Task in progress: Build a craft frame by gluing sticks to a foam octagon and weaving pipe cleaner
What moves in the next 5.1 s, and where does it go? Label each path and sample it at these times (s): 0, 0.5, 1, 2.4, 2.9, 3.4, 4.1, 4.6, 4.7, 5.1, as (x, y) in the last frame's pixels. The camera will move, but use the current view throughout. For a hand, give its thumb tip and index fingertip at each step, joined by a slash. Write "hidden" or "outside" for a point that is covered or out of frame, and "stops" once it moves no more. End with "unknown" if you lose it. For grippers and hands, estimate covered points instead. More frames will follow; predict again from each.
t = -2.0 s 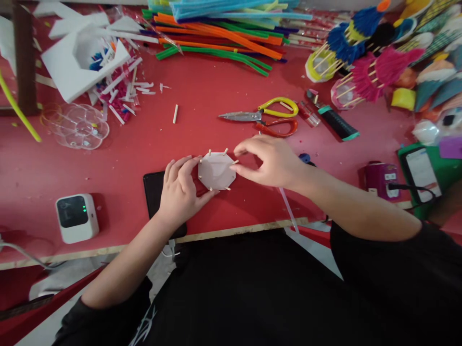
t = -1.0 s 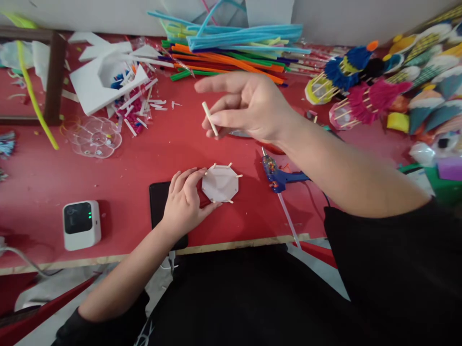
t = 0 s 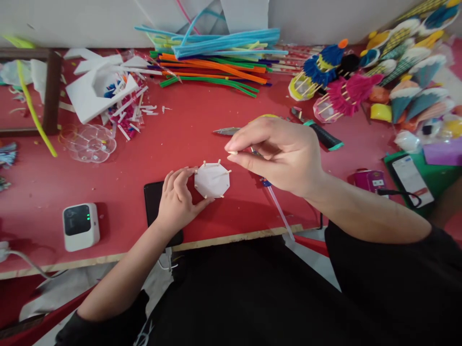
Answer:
short wooden stick: (233, 153) (234, 184) (231, 183) stops
right hand: (230, 159)/(231, 157) (237, 186)/(237, 188) (235, 185)/(232, 187) (234, 184)/(231, 187) (234, 186)/(230, 187) (230, 184)/(232, 186) (232, 182)/(225, 184) stops

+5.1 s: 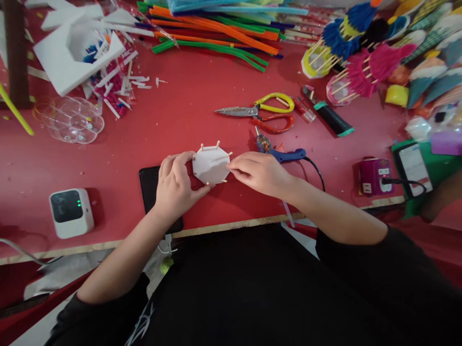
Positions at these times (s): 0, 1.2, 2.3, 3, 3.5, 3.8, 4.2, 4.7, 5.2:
white foam octagon with upright sticks: (212, 165) (214, 168) (216, 177) (218, 178) (218, 177) (217, 177) (217, 177) (218, 171) (230, 174)
short wooden stick: (230, 168) (232, 170) (236, 180) (239, 182) (239, 182) (239, 182) (239, 182) hidden hidden
left hand: (209, 184)/(195, 154) (214, 190)/(200, 159) (207, 191)/(195, 153) (216, 201)/(194, 161) (211, 193)/(198, 163) (212, 193)/(198, 162) (213, 194)/(202, 162) (211, 190)/(190, 163) (216, 197)/(188, 136)
right hand: (233, 170)/(225, 173) (236, 191)/(239, 176) (239, 181)/(232, 181) (228, 162)/(225, 159) (230, 152)/(221, 152) (236, 168)/(234, 172) (237, 166)/(234, 172) (249, 174)/(247, 165) (257, 170)/(250, 188)

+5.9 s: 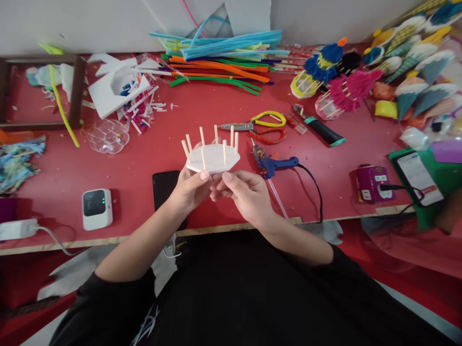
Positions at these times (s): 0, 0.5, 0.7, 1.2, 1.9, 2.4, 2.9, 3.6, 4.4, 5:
blue hot glue gun: (271, 165) (270, 165) (270, 168) (293, 162) stops
scissors with yellow and red handles: (253, 127) (253, 127) (253, 127) (253, 127) (252, 127) (249, 111) stops
left hand: (214, 173)/(215, 139) (218, 191)/(200, 151) (216, 187)/(198, 151) (212, 185)/(187, 144) (209, 183)/(183, 145) (211, 183)/(186, 145) (213, 189)/(197, 137) (215, 182)/(197, 141) (216, 178)/(197, 141) (215, 178)/(198, 143)
right hand: (225, 177)/(220, 192) (288, 172)/(280, 152) (289, 174)/(280, 164) (308, 151)/(296, 151) (279, 131)/(275, 127) (267, 114)/(263, 113) (237, 168)/(232, 170) (229, 173)/(224, 171) (231, 176)/(227, 174) (237, 166)/(234, 170)

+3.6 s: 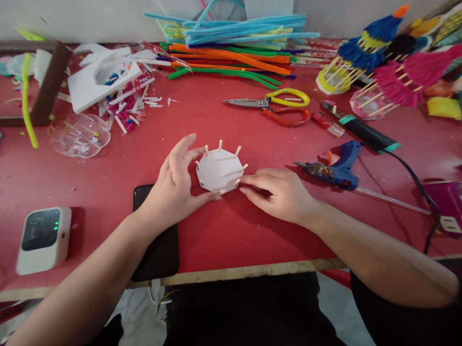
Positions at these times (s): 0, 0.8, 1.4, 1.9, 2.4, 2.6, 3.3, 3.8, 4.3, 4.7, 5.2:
left hand: (223, 200)/(199, 138) (224, 194)/(198, 139) (222, 193)/(200, 142) (224, 195)/(203, 144) (221, 195)/(206, 146) (221, 194)/(204, 144) (224, 194)/(205, 142) (213, 193)/(203, 145) (221, 200)/(207, 147) (218, 192)/(201, 144) (219, 193)/(202, 147)
right hand: (243, 187)/(236, 184) (247, 192)/(240, 188) (257, 178)/(251, 182) (243, 188)/(237, 183) (243, 187)/(239, 192) (244, 185)/(241, 191) (244, 185)/(240, 188) (236, 194)/(242, 189) (243, 180)/(240, 180) (247, 175)/(244, 172) (248, 177)/(242, 183)

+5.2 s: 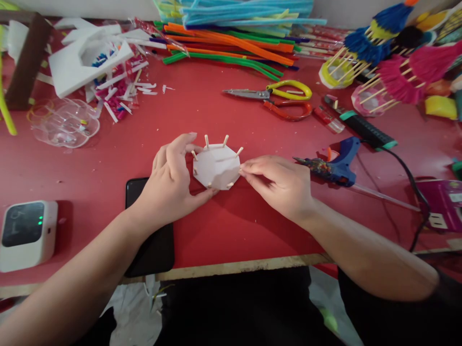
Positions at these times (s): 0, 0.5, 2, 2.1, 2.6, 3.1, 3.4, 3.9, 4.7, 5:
left hand: (215, 188)/(199, 139) (214, 188)/(201, 141) (220, 195)/(205, 148) (219, 193)/(205, 148) (221, 198)/(197, 136) (221, 199)/(194, 134) (220, 200)/(200, 139) (220, 196)/(207, 142) (219, 190)/(202, 144) (221, 199)/(206, 142)
right hand: (247, 172)/(240, 178) (247, 171)/(239, 178) (247, 162)/(246, 165) (247, 162)/(246, 165) (262, 162)/(252, 160) (241, 177)/(240, 179) (249, 165)/(246, 162) (253, 160)/(248, 161) (260, 165)/(248, 155) (247, 173)/(243, 173)

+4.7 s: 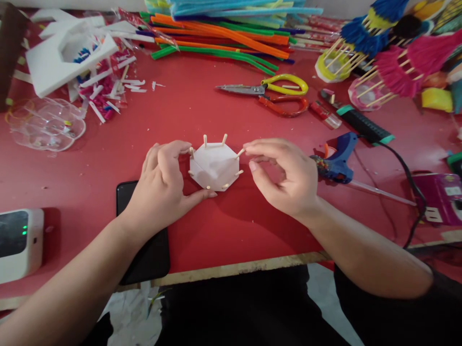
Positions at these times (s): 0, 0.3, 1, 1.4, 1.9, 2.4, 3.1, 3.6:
left hand: (214, 192)/(195, 145) (217, 201)/(199, 143) (215, 194)/(204, 149) (212, 194)/(201, 151) (216, 205)/(195, 141) (214, 198)/(200, 145) (212, 191)/(198, 145) (214, 192)/(190, 141)
right hand: (255, 165)/(242, 155) (243, 174)/(238, 174) (250, 164)/(243, 171) (248, 165)/(245, 172) (241, 175)/(239, 165) (249, 163)/(245, 167) (250, 163)/(247, 170) (248, 179)/(244, 184)

